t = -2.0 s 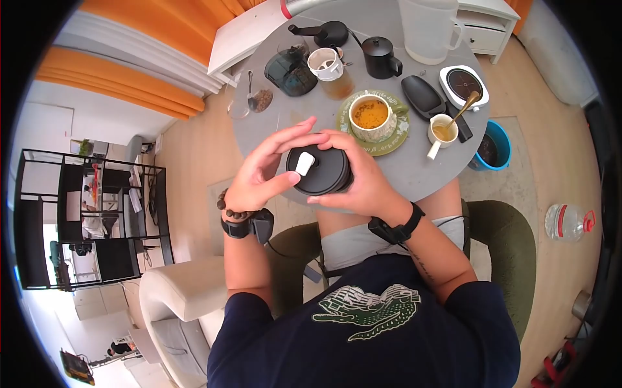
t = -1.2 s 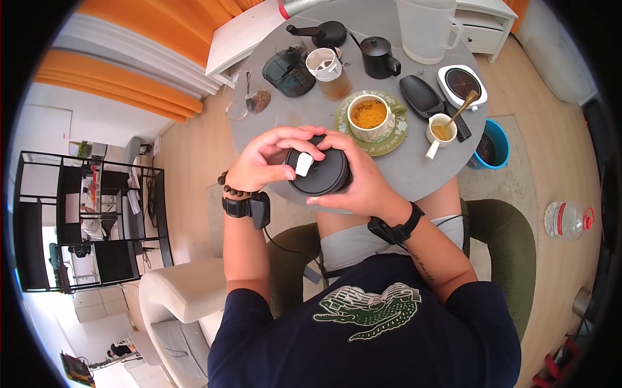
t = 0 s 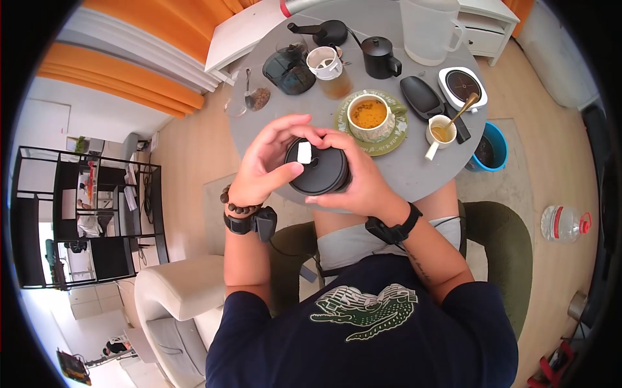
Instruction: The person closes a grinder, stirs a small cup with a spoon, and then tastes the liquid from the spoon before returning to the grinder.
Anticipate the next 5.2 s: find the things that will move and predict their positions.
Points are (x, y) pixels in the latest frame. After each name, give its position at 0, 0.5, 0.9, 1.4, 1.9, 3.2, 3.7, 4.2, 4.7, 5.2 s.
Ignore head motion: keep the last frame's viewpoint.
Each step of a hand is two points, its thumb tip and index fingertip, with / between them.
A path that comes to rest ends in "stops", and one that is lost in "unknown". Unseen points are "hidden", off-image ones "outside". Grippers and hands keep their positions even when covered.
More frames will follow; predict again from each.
left hand: (303, 168)/(308, 115) (307, 171)/(291, 123) (314, 164)/(291, 151) (325, 171)/(293, 127) (293, 176)/(300, 133) (305, 171)/(303, 113) (304, 167)/(294, 112) (316, 163)/(291, 132) (280, 171)/(303, 125) (287, 165)/(305, 129)

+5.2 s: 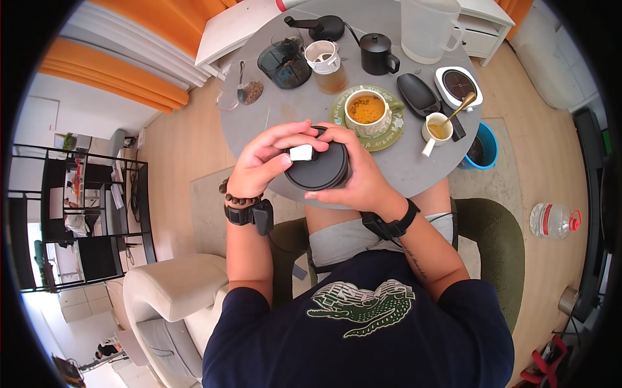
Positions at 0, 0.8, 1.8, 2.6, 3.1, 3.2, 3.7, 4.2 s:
left hand: (287, 159)/(305, 121) (290, 162)/(297, 122) (286, 160)/(306, 113) (287, 161)/(310, 120) (289, 162)/(297, 120) (291, 164)/(293, 119) (294, 171)/(289, 131) (318, 170)/(307, 115)

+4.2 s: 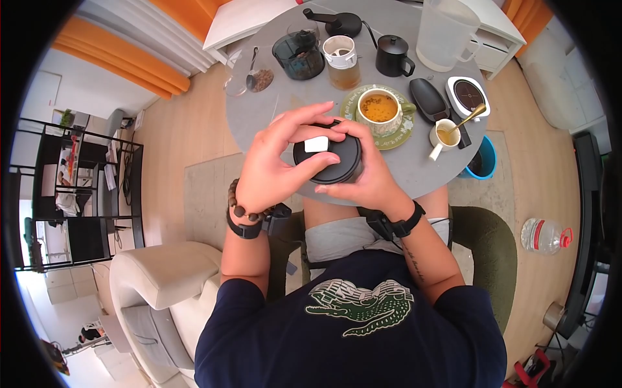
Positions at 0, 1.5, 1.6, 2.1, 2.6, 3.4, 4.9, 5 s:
black coffee grinder with white knob: (328, 155) (319, 158) (317, 161) (321, 159) (325, 158) (321, 162) (330, 151) (332, 150)
left hand: (335, 162)/(330, 105) (332, 197)/(331, 121) (336, 196)/(332, 125) (344, 190)/(336, 136) (344, 188)/(339, 138) (344, 184)/(338, 137) (354, 177)/(321, 125) (349, 178)/(324, 121)
right hand: (318, 193)/(334, 125) (315, 167)/(314, 136) (307, 167)/(308, 146) (309, 150)/(310, 131) (325, 139)/(313, 130) (311, 155)/(333, 139) (321, 134)/(346, 123) (320, 138)/(343, 123)

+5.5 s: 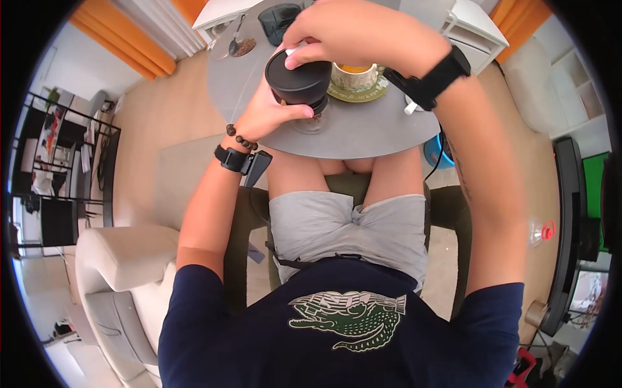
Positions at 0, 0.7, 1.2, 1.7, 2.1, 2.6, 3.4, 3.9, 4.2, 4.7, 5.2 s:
black coffee grinder with white knob: (300, 83) (301, 80) (295, 82) (305, 83) (298, 86) (287, 88) (289, 94) (281, 88) (299, 91) (277, 86) (267, 82)
left hand: (313, 112)/(299, 57) (327, 102)/(313, 70) (320, 92)/(302, 69) (314, 113)/(303, 67) (321, 109)/(313, 76) (324, 97)/(306, 75) (310, 118)/(306, 80) (314, 109)/(304, 76) (308, 119)/(303, 79) (312, 110)/(304, 77) (311, 110)/(303, 80)
right hand: (312, 57)/(320, 58) (312, 57)/(317, 60) (312, 60)/(314, 53) (310, 52)/(318, 57) (299, 25)/(306, 25) (312, 70)/(312, 63) (302, 66)/(314, 60) (310, 74)/(306, 65) (290, 66)/(305, 62) (314, 75)/(312, 66) (304, 79)/(309, 74)

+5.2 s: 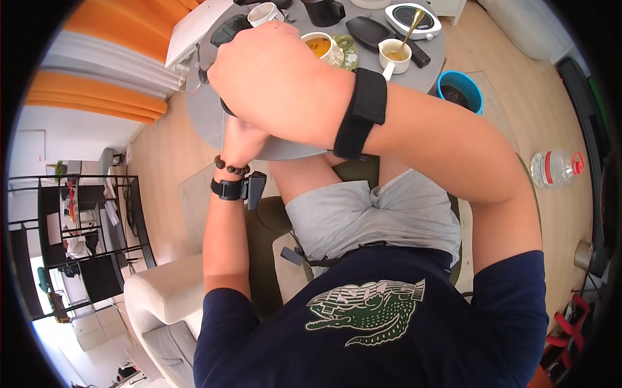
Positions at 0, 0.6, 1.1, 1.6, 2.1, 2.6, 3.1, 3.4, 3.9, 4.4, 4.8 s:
black coffee grinder with white knob: (226, 109) (244, 110) (261, 97) (260, 98) (256, 109) (241, 109) (261, 97) (262, 92) (250, 106) (257, 110) (258, 107)
left hand: (284, 115)/(266, 89) (287, 116)/(269, 85) (289, 116)/(273, 80) (291, 117)/(278, 85) (292, 119)/(276, 86) (290, 116)/(273, 86) (293, 116)/(279, 88) stops
right hand: (251, 96)/(255, 88) (258, 85)/(257, 76) (208, 86)/(214, 88) (249, 73)/(248, 68) (253, 88)/(255, 75) (251, 88)/(259, 79) (253, 73)/(258, 66) (241, 61)/(243, 64) (240, 76)/(253, 68) (242, 84)/(250, 75) (241, 79)/(237, 65)

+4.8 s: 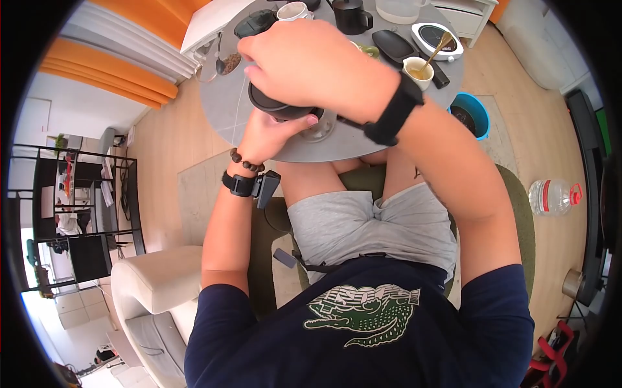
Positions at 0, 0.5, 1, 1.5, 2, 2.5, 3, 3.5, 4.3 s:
black coffee grinder with white knob: (282, 106) (286, 94) (287, 94) (288, 95) (289, 94) (288, 95) (288, 96) (290, 96) (283, 103)
right hand: (270, 74)/(267, 59) (277, 76)/(259, 64) (275, 77)/(267, 67) (278, 76)/(262, 54) (284, 80)/(258, 59) (278, 81)/(259, 59) (284, 80)/(281, 66) (287, 85)/(295, 74) (274, 85)/(300, 70)

